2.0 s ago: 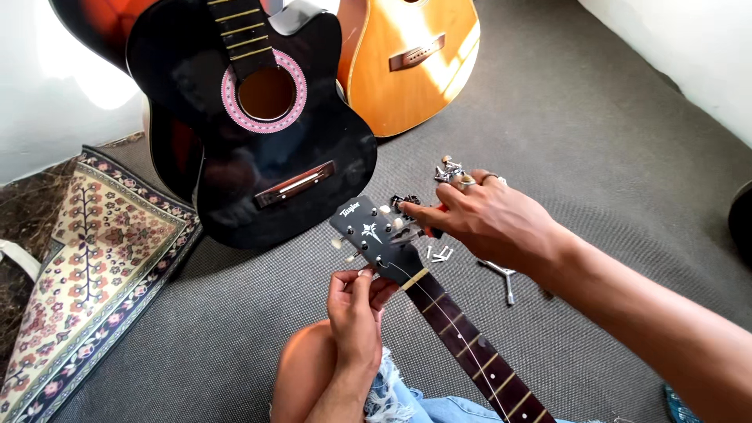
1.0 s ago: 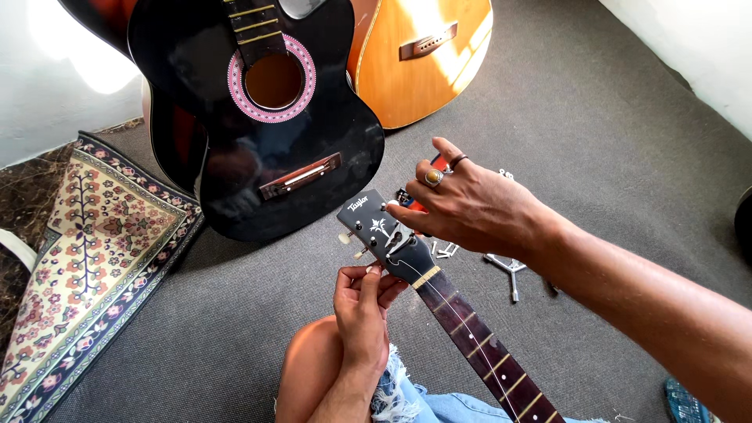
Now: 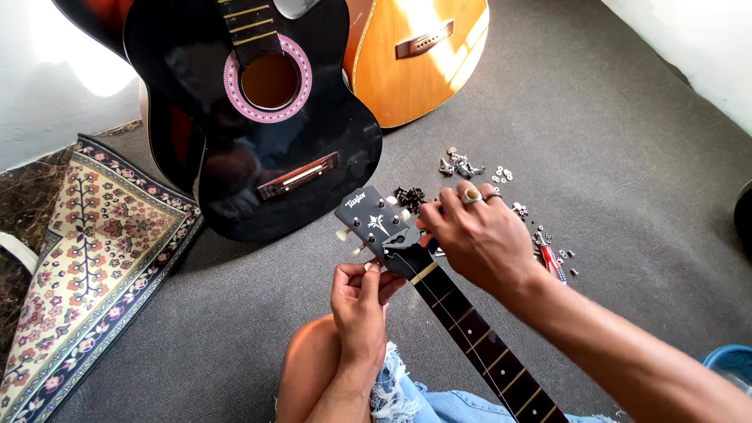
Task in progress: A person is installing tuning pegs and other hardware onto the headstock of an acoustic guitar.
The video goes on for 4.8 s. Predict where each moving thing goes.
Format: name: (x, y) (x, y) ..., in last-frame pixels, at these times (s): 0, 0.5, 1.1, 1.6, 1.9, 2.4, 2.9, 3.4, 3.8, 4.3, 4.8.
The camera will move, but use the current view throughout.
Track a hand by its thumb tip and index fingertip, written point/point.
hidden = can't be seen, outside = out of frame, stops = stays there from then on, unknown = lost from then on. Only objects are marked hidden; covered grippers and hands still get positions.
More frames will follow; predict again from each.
orange sunburst acoustic guitar: (470, 331) (474, 337) (484, 342) (489, 345) (481, 340) (478, 336) (482, 334) (483, 338) (491, 338) (492, 336) (481, 338)
orange and blue pliers: (418, 236) (420, 235) (422, 227) (430, 225) (424, 227) (419, 224) (417, 218) (426, 219) (429, 217) (423, 215) (416, 221)
left hand: (375, 268)/(371, 275) (376, 268)/(372, 277) (378, 265)/(376, 271) (377, 256)/(374, 260) (390, 248)/(368, 260) (387, 255)/(367, 259) (388, 254)/(369, 256) (393, 250)/(368, 248) (416, 273)/(415, 270) (418, 259)/(411, 265) (406, 251)/(394, 250)
right hand: (439, 219)/(437, 212) (418, 193)/(427, 195) (448, 204)/(445, 206) (445, 203)/(453, 214) (450, 215)/(444, 211) (419, 209)/(440, 208) (444, 200)/(438, 201) (449, 204)/(447, 200) (433, 197)/(452, 204) (443, 187)/(444, 192) (439, 204)/(434, 201)

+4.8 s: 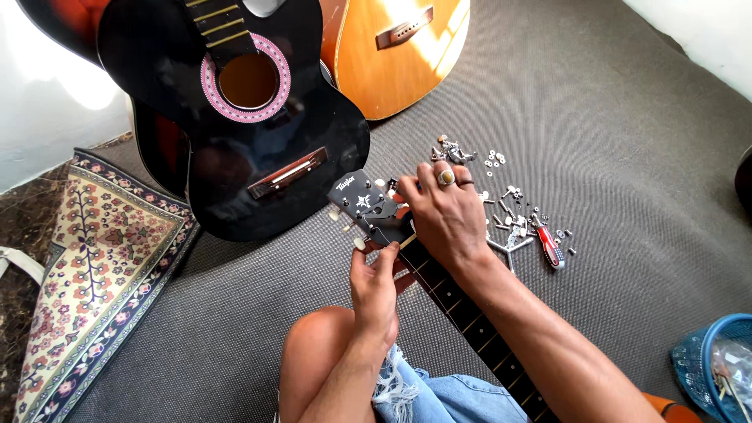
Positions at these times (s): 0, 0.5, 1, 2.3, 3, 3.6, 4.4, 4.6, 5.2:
orange sunburst acoustic guitar: (470, 320) (474, 323) (487, 320) (487, 317) (486, 315) (486, 319) stops
orange and blue pliers: (398, 208) (407, 210) (423, 202) (426, 202) (427, 203) (428, 206) stops
left hand: (391, 239)/(380, 239) (359, 243)/(374, 251) (373, 222)/(377, 251) (372, 224)/(384, 247) (367, 224)/(381, 247) (372, 228)/(386, 255) (378, 230)/(377, 245) (378, 230)/(377, 247) (383, 238)/(379, 247)
right hand: (419, 189)/(414, 187) (427, 194)/(423, 191) (445, 189)/(443, 182) (449, 187)/(447, 182) (450, 187)/(447, 183) (449, 188)/(446, 187) (445, 192)/(444, 187) (448, 189)/(447, 185) (448, 196)/(443, 190)

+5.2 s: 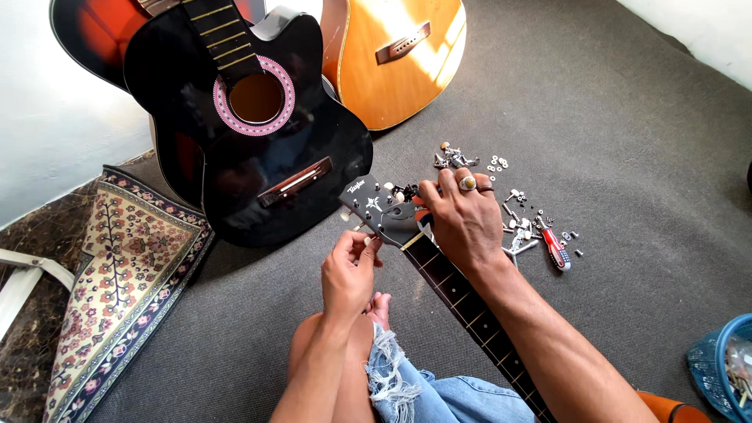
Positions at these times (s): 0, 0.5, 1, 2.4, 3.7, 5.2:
orange sunburst acoustic guitar: (475, 320) (479, 318) (480, 319) (485, 326) stops
left hand: (378, 240)/(375, 248) (375, 238)/(376, 250) (374, 234)/(373, 249) (381, 240)/(378, 252) (369, 230)/(378, 255) (366, 230)/(381, 259)
right hand: (437, 198)/(433, 193) (439, 196)/(439, 191) (436, 195)/(441, 192) (447, 202)/(444, 198) (447, 207)/(445, 203) (447, 210)/(444, 205)

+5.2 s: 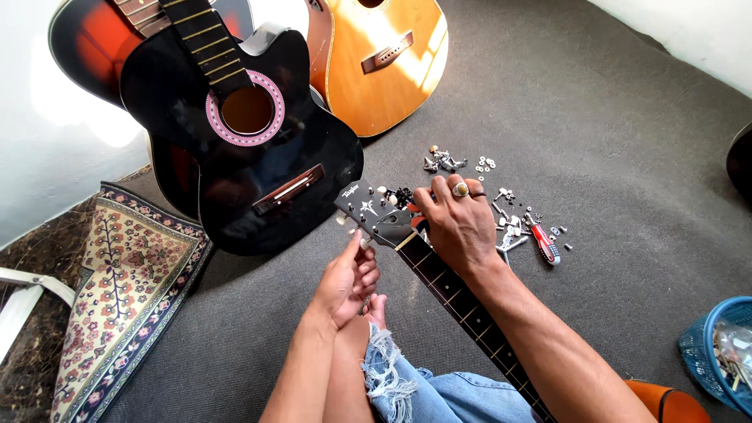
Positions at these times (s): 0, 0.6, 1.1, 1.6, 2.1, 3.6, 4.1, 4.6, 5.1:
orange sunburst acoustic guitar: (475, 321) (475, 320) (476, 321) (477, 322) (487, 327) (528, 389) (513, 366) (505, 347) (506, 356)
orange and blue pliers: (412, 217) (412, 216) (414, 217) (413, 217) (431, 207) (526, 295) stops
left hand: (356, 230)/(372, 257) (352, 231)/(374, 258) (359, 234)/(376, 259) (369, 240)/(377, 250) (364, 238)/(373, 249) (395, 248)/(385, 254) (353, 237)/(365, 248) (364, 249)/(367, 246) (364, 247)/(362, 251)
right hand: (431, 207)/(428, 202) (433, 204)/(428, 201) (434, 203)/(429, 201) (431, 202)/(428, 202) (456, 192)/(437, 170) outside/(608, 418) outside/(604, 422) outside/(598, 410) outside/(596, 411)

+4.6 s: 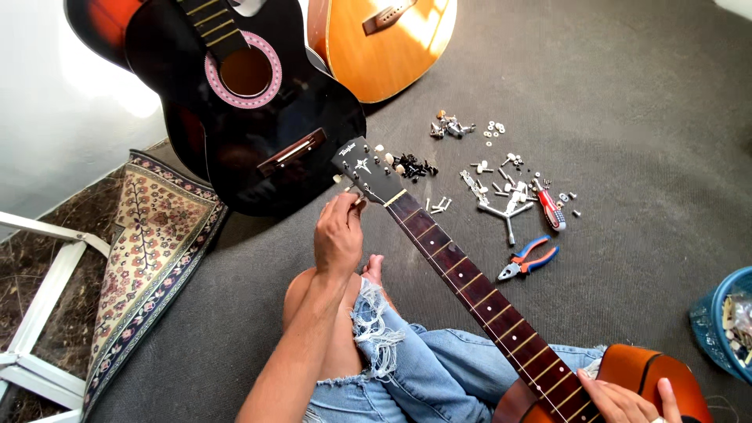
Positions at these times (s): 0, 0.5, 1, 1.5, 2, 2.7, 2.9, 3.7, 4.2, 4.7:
orange sunburst acoustic guitar: (489, 303) (489, 311) (491, 313) (488, 312) (499, 320) stops
left hand: (355, 208)/(358, 205) (354, 205)/(353, 210) (358, 204)/(361, 216) (347, 196)/(362, 224) (361, 204)/(363, 210) (361, 204)/(366, 215) (358, 204)/(364, 217) (357, 208)/(358, 203) (359, 208)/(360, 202) (357, 204)/(363, 216)

